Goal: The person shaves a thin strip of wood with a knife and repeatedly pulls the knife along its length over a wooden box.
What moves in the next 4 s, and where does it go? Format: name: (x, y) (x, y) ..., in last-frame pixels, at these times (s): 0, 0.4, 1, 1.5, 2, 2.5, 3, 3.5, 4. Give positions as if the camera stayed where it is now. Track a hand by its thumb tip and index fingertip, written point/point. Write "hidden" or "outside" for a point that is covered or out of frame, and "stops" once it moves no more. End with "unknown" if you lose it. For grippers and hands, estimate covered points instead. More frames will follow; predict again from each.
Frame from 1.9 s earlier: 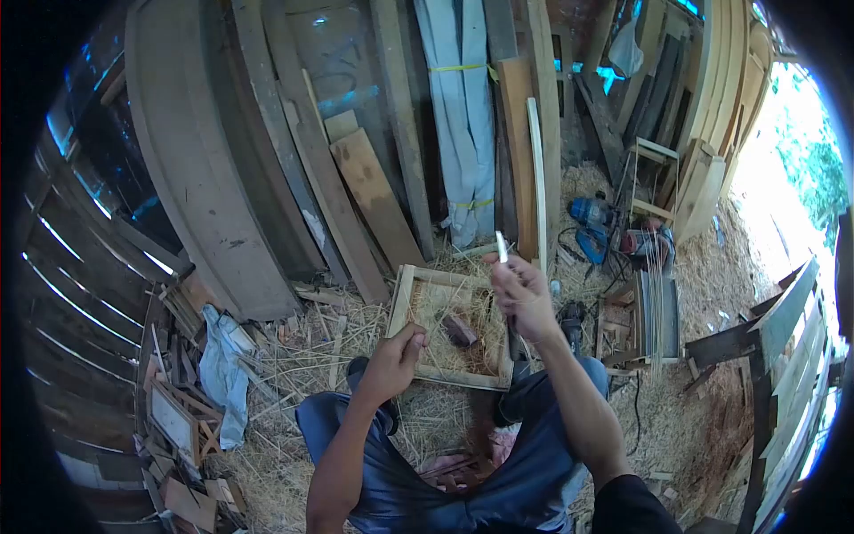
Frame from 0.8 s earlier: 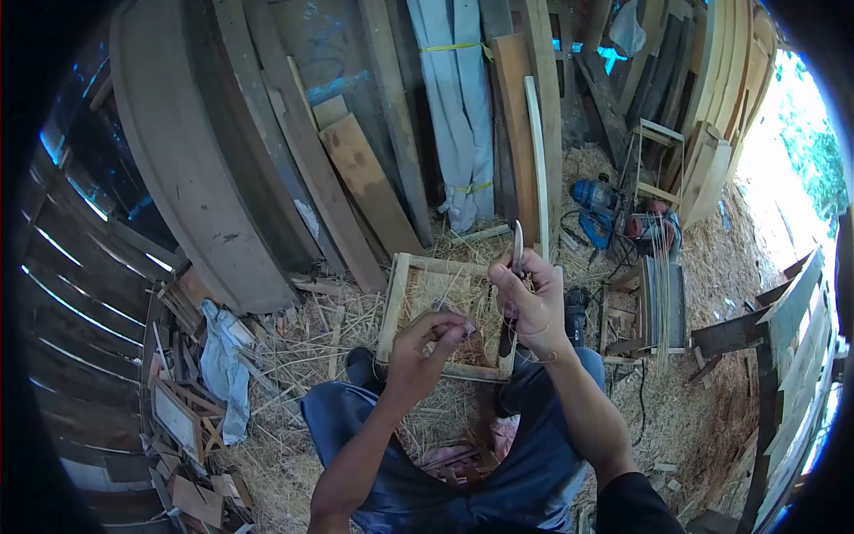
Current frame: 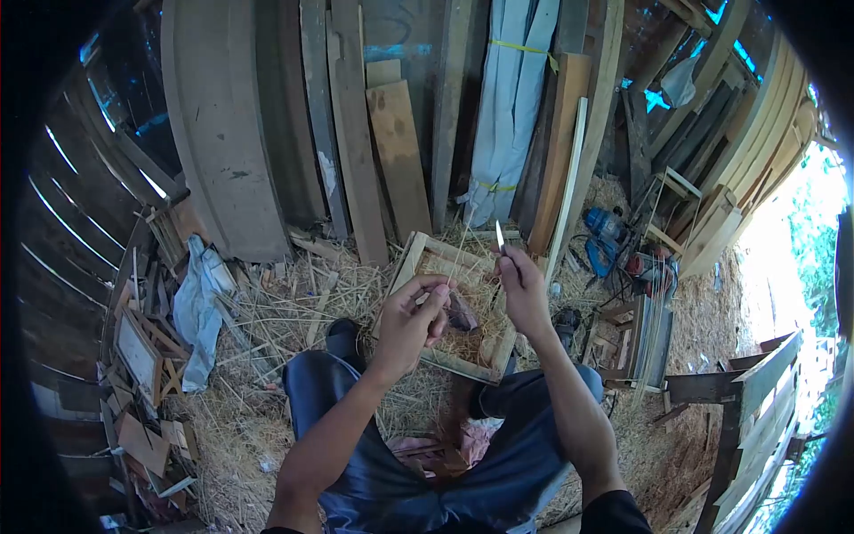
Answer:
knife with a long dark handle: (508, 267) (500, 271) (506, 278) (497, 317) (513, 301) (480, 311) (492, 303) (497, 297) (554, 271)
thin strip of wood: (450, 274) (471, 285) (469, 283) (487, 302) (497, 251) (508, 259) (507, 269) (500, 277) (491, 291)
left hand: (444, 285)/(452, 281) (460, 301)/(467, 284) (459, 298)/(463, 283) (486, 329)/(491, 323) (455, 304)/(460, 302) (454, 308)/(458, 311) (454, 313)/(464, 324) (461, 315)/(465, 326) (444, 325)/(449, 332)
right hand: (500, 258)/(498, 243) (503, 261)/(496, 260) (491, 282)/(487, 285) (488, 267)/(475, 276) (511, 267)/(497, 260) (470, 305)/(462, 316) (485, 294)/(476, 304) (492, 285)/(488, 300) (548, 248)/(541, 262)

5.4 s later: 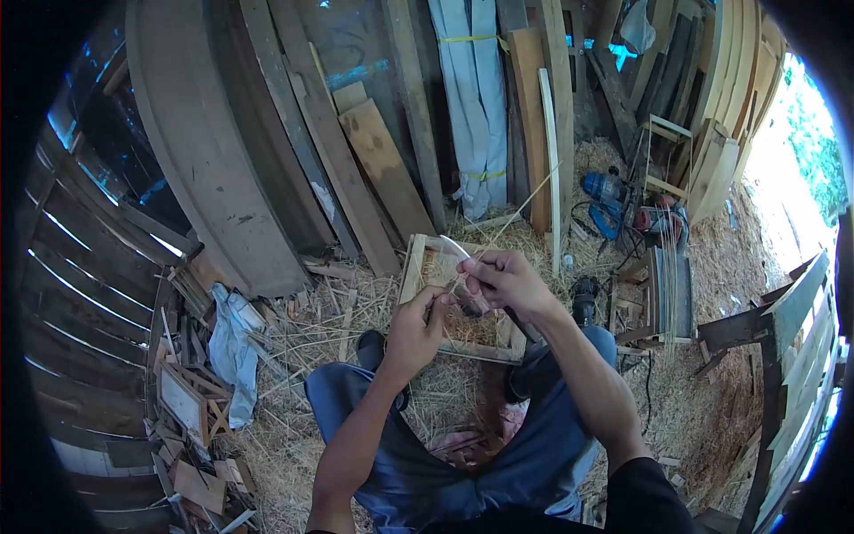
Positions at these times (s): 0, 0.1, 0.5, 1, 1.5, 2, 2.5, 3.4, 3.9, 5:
knife with a long dark handle: (488, 282) (492, 284) (536, 261) (492, 285) (520, 268) (576, 260) (497, 278) (496, 296) (503, 281) (565, 252)
thin strip of wood: (450, 288) (452, 290) (461, 297) (456, 294) (458, 296) (448, 288) (449, 288) (458, 301) stops
left hand: (444, 294)/(446, 292) (445, 297)/(449, 295) (440, 313)/(444, 315) (448, 310)/(447, 305) (438, 310)/(437, 301) (403, 313)/(404, 306) (440, 297)/(439, 294) (447, 311)/(455, 316) (444, 309)/(450, 314) (426, 327)/(433, 335)
right hand: (471, 256)/(460, 267) (473, 258)/(465, 270) (520, 232)/(513, 246) (477, 263)/(463, 273) (507, 240)/(493, 255) (566, 219)/(551, 228) (480, 255)/(464, 261) (486, 264)/(472, 274) (484, 259)/(475, 270) (552, 217)/(541, 227)

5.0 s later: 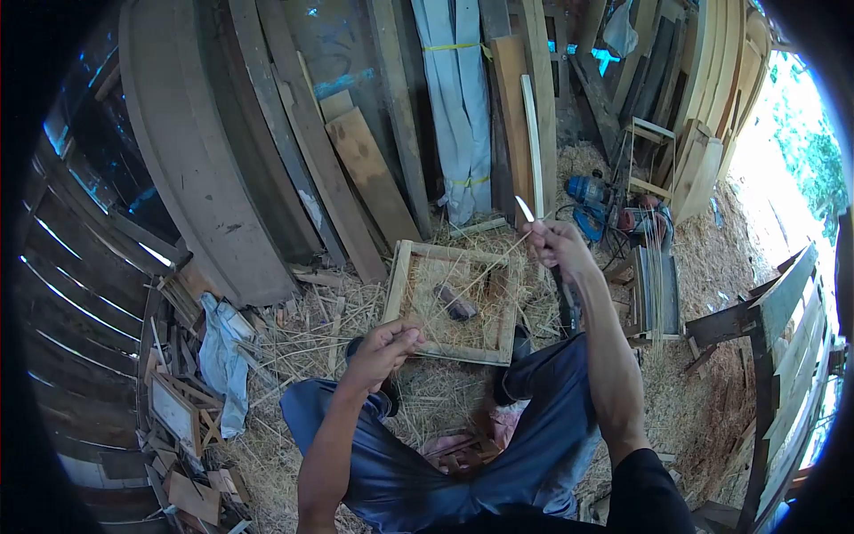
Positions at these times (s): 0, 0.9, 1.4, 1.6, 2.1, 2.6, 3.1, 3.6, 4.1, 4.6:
knife with a long dark handle: (548, 252) (496, 274) (478, 289) (479, 290) (468, 299) (502, 270) (544, 261) (509, 277) (521, 267) (548, 268)
thin strip of wood: (443, 307) (441, 291) (442, 290) (442, 298) (436, 298) (438, 306) (434, 312) (415, 283) (450, 306) (444, 315)
left hand: (413, 329)/(421, 337) (426, 307)/(427, 307) (432, 308)/(431, 303) (433, 310)/(432, 303) (431, 310)/(430, 305) (426, 318)/(425, 314) (408, 333)/(409, 327) (400, 305)/(403, 304) (429, 316)/(433, 318) (418, 334)/(419, 334)
right hand: (534, 219)/(524, 229) (483, 242)/(467, 250) (462, 266)/(447, 276) (463, 267)/(453, 278) (448, 275)/(443, 285) (490, 243)/(480, 253) (533, 231)/(524, 239) (498, 261)/(488, 247) (509, 240)/(496, 251) (535, 235)/(525, 247)

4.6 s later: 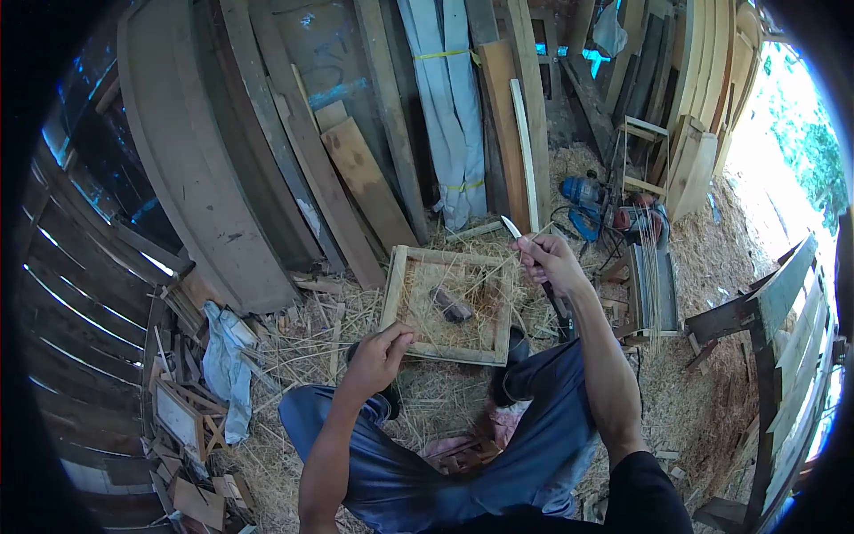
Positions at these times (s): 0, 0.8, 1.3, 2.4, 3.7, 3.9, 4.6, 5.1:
knife with a long dark handle: (536, 267) (464, 300) (510, 273) (457, 310) (517, 268) (490, 291) (474, 303) (502, 278)
left hand: (410, 334)/(412, 334) (416, 311)/(420, 315) (414, 323)/(418, 332) (416, 315)/(420, 320) (403, 330)/(405, 333) (412, 331)/(414, 331) (416, 326)/(418, 322) (406, 329)/(409, 326)
right hand: (522, 235)/(514, 247) (457, 277)/(446, 278) (498, 245)/(487, 260) (444, 286)/(432, 287) (507, 237)/(496, 248) (479, 268)/(468, 280) (459, 277)/(445, 284) (487, 250)/(480, 264)

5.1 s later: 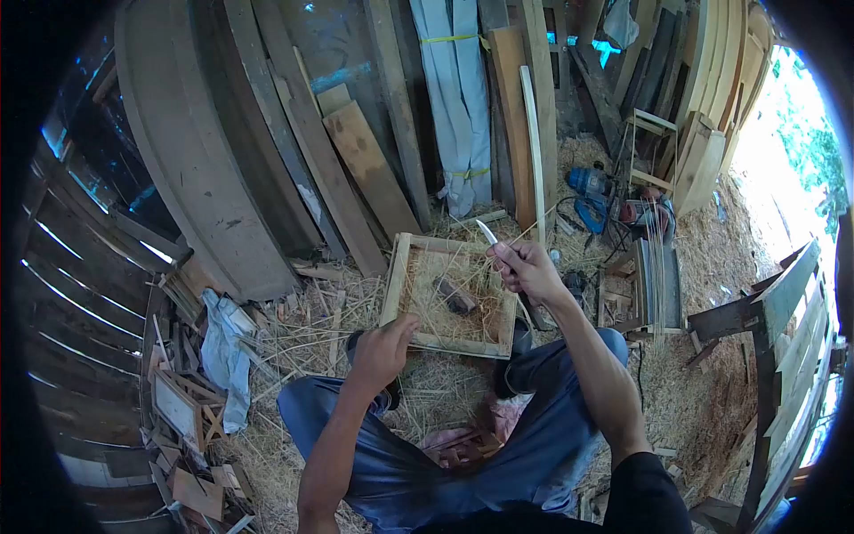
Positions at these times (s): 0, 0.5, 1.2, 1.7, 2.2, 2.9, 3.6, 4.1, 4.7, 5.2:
knife with a long dark handle: (511, 271) (566, 249) (480, 246) (453, 290) (470, 272) (458, 258) (455, 289) (457, 291) (452, 304) (458, 300)
thin strip of wood: (435, 308) (428, 305) (427, 263) (357, 259) (358, 269) (418, 282) (423, 287) (426, 295) stops
left hand: (410, 323)/(413, 319) (388, 326)/(391, 323) (410, 265)/(414, 263) (363, 262)/(369, 261) (317, 264)/(317, 263) (393, 277)/(398, 269) (410, 292)/(411, 285) (416, 299)/(416, 292) (419, 301)/(426, 300) (416, 302)/(426, 308)
right hand: (496, 241)/(488, 255) (557, 216)/(547, 223) (466, 237)/(471, 234) (438, 299)/(439, 294) (455, 268)/(458, 264) (444, 255)/(436, 239) (436, 262)/(421, 272) (441, 266)/(427, 277) (437, 281)/(425, 291) (438, 278)/(429, 291)

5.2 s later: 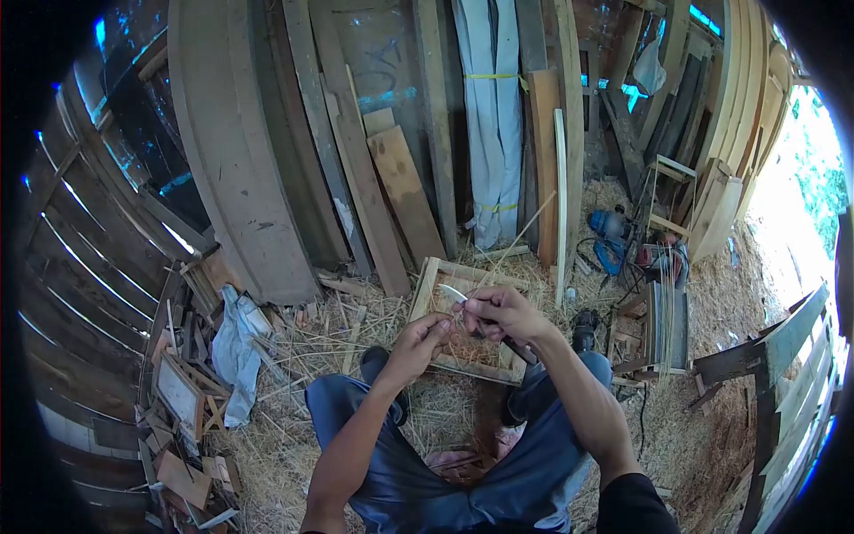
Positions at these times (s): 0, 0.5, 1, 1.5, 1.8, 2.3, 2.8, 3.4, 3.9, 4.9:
knife with a long dark handle: (486, 320) (483, 318) (494, 303) (522, 294) (537, 289) (563, 285) (524, 297) (507, 303) (531, 297) (524, 298)
thin strip of wood: (458, 314) (460, 315) (465, 312) (467, 319) (460, 327) (462, 330) (450, 303) (458, 321) (461, 331) (462, 322)
left hand: (447, 318)/(455, 325) (452, 319)/(461, 327) (455, 319)/(462, 322) (457, 327)/(462, 332) (448, 337)/(452, 344) (435, 346)/(440, 353) (431, 322)/(440, 330) (448, 328)/(451, 334) (449, 339)/(452, 349) (445, 331)/(449, 338)
right hand: (470, 299)/(460, 310) (469, 297)/(457, 308) (483, 283)/(475, 297) (507, 269)/(498, 277) (524, 260)/(515, 269) (554, 248)/(544, 258) (516, 264)/(504, 264) (494, 274)/(486, 289) (520, 265)/(518, 283) (512, 267)/(501, 282)

